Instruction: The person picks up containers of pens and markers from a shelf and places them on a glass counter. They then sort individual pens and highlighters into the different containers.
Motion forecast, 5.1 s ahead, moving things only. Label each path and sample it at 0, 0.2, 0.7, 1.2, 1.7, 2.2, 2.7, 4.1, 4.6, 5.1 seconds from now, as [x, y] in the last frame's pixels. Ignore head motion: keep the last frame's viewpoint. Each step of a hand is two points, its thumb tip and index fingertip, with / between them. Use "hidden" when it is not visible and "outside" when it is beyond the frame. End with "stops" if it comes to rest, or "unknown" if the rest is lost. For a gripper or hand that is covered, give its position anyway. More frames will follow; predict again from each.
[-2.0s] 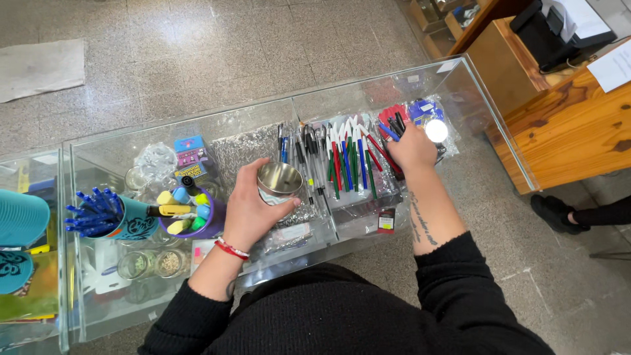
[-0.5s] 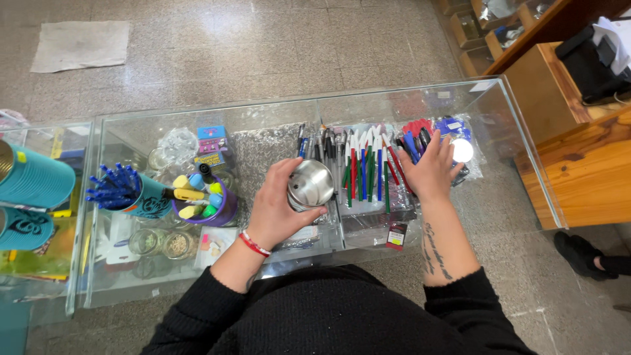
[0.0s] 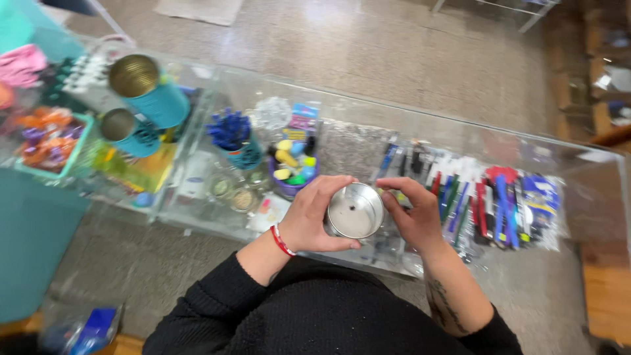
silver patterned metal cup: [354, 211] [284, 209] [179, 147] [204, 121] [213, 119] stops
teal tin can with black design: [243, 152] [243, 152] [243, 152] [238, 156] [229, 166] [280, 190] [385, 230] [409, 200] [408, 198] [374, 215]
bunch of blue ballpoint pens: [230, 130] [230, 130] [230, 130] [233, 133] [227, 148] [298, 177] [414, 223] [493, 173] [487, 172] [486, 200]
left hand: [363, 246]/[352, 178] [291, 246]/[267, 174] [196, 164]/[150, 120] [212, 141]/[185, 94] [220, 140]/[198, 93] [262, 231]/[273, 151] [372, 263]/[393, 208] [412, 227]/[416, 171] [411, 224]/[412, 165] [361, 241]/[383, 183]
right hand: [381, 195]/[377, 183] [338, 193]/[333, 188] [233, 179]/[219, 168] [239, 163]/[231, 154] [237, 180]/[227, 178] [301, 209]/[306, 207] [413, 220]/[395, 222] [477, 174]/[499, 161] [475, 168]/[494, 161] [395, 174]/[395, 159]

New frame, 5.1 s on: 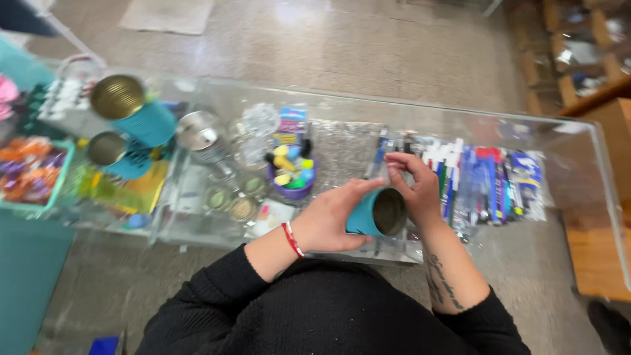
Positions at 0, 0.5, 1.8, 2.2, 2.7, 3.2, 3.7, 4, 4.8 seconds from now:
teal tin can with black design: [377, 213] [177, 177] [128, 189] stops
purple mesh pen cup: [293, 176] [292, 182] [256, 180] [273, 194] [339, 208] [344, 209] [336, 181] [328, 163] [323, 152]
bunch of thick markers and highlighters: [287, 157] [292, 160] [266, 161] [282, 176] [359, 195] [394, 191] [444, 186] [424, 201] [452, 208]
bunch of green, yellow and blue highlighters: [295, 177] [298, 180] [262, 185] [273, 202] [339, 217] [353, 215] [356, 168] [340, 149] [328, 142]
left hand: [367, 240]/[382, 181] [194, 196]/[130, 165] [134, 205]/[58, 191] [260, 234]/[251, 167] [326, 239]/[335, 188] [336, 235]/[347, 189] [336, 209]/[329, 152] [336, 192]/[318, 144] [334, 183]/[307, 142]
right hand: [389, 170]/[387, 156] [282, 203]/[320, 147] [260, 188]/[285, 154] [283, 205]/[309, 164] [367, 196]/[365, 185] [425, 171]/[419, 169] [483, 169]/[475, 172] [433, 174]/[437, 178] [456, 183]/[464, 186]

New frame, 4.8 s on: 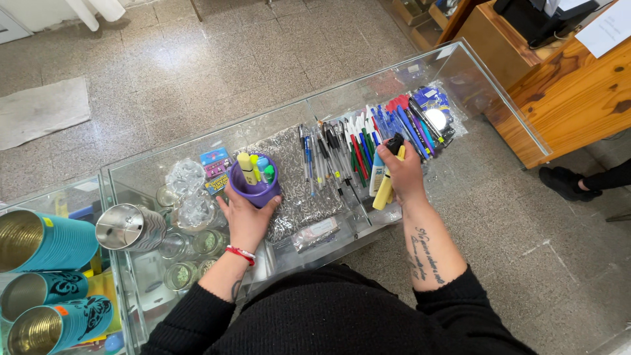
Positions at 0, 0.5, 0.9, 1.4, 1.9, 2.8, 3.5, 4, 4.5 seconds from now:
bunch of blue ballpoint pens: [393, 125] [393, 125] [393, 125] [393, 125] [393, 125] [398, 121] [381, 121] [373, 123] [368, 126]
bunch of thick markers and highlighters: [385, 173] [394, 163] [378, 164] [379, 154] [363, 155] [316, 140] [324, 141] [333, 141] [340, 139]
bunch of green, yellow and blue highlighters: [255, 170] [257, 185] stops
bunch of white-capped colored pens: [362, 146] [362, 146] [362, 146] [362, 146] [362, 146] [360, 151] [358, 147] [358, 150] [363, 161]
bunch of clear gel pens: [324, 156] [324, 156] [324, 156] [324, 156] [324, 156] [337, 155] [345, 158] [350, 166] [362, 187]
left hand: [281, 202]/[236, 179] [328, 208]/[320, 189] [392, 171]/[369, 139] [387, 159]/[367, 135] [380, 167]/[365, 145] [333, 152]/[318, 144] [340, 152]/[324, 146] [350, 153]/[333, 144] [357, 152]/[338, 142]
right hand: [379, 149]/[387, 147] [381, 143]/[388, 137] [372, 137]/[371, 130] [378, 131]/[379, 123] [377, 129]/[371, 125] [367, 148]/[384, 122] [361, 153]/[375, 124] [362, 153]/[372, 122] [365, 150]/[371, 119]

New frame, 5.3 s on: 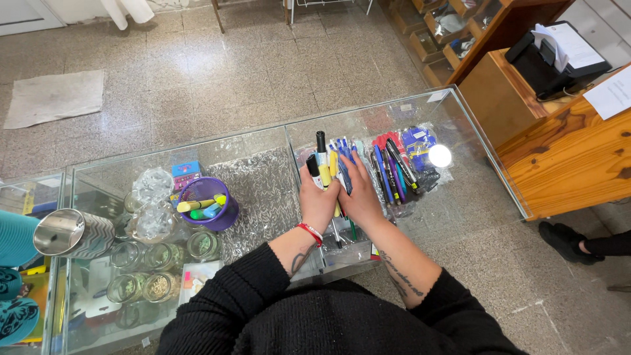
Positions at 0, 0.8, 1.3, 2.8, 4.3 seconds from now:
bunch of assorted dark markers: [393, 171] [393, 171] [393, 171] [362, 149] [368, 162]
bunch of blue ballpoint pens: [344, 158] [361, 156] [361, 157] [348, 156] [348, 166]
bunch of white-capped colored pens: [342, 205] [350, 193] [346, 189] [341, 174] [335, 176]
bunch of clear gel pens: [334, 222] [341, 225] [340, 225] [342, 228] [315, 154]
left hand: [336, 181]/[318, 166] [348, 180]/[329, 164] [341, 179]/[323, 167] [344, 181]/[321, 164] [340, 186]/[297, 156]
right hand: [338, 185]/[341, 157] [351, 181]/[360, 155] [352, 178]/[361, 155] [349, 181]/[361, 157] [346, 234]/[363, 173]

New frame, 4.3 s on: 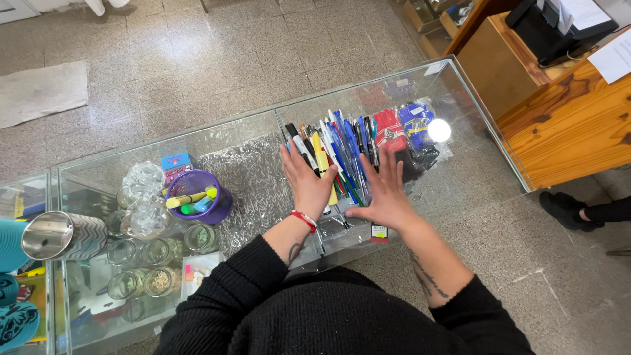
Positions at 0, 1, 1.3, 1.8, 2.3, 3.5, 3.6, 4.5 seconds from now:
purple mesh pen cup: [200, 197] [200, 197] [200, 197] [200, 197] [201, 197] [243, 233] [249, 233] [340, 222]
bunch of thick markers and highlighters: [311, 155] [307, 156] [310, 168] stops
bunch of green, yellow and blue highlighters: [194, 201] [194, 201] [194, 201] [194, 201] [192, 201] [239, 245] [246, 245] [372, 193]
left hand: [336, 170]/[289, 141] [322, 173]/[282, 144] [320, 177]/[279, 148] [276, 225]/[265, 201] [210, 222]/[151, 184] [220, 269]/[217, 220] [224, 270]/[222, 221] [330, 250]/[336, 204]
right hand: [344, 218]/[359, 155] [325, 220]/[329, 167] [327, 238]/[325, 181] [281, 201]/[274, 174] [188, 220]/[186, 188] [276, 205]/[264, 217] [281, 209]/[271, 216] [387, 179]/[375, 178]

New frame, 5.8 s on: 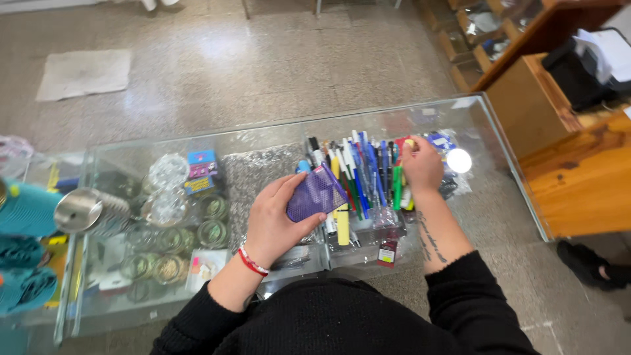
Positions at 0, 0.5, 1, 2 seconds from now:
purple mesh pen cup: [317, 194] [244, 214] [144, 256] [100, 159]
bunch of green, yellow and blue highlighters: [402, 179] [384, 197] [384, 197] hidden
left hand: [323, 218]/[305, 174] [251, 230]/[222, 198] [160, 284]/[110, 248] [115, 312]/[118, 282]
right hand: [406, 144]/[411, 140] [399, 142]/[399, 132] [165, 275]/[159, 213] [89, 176]/[110, 130]

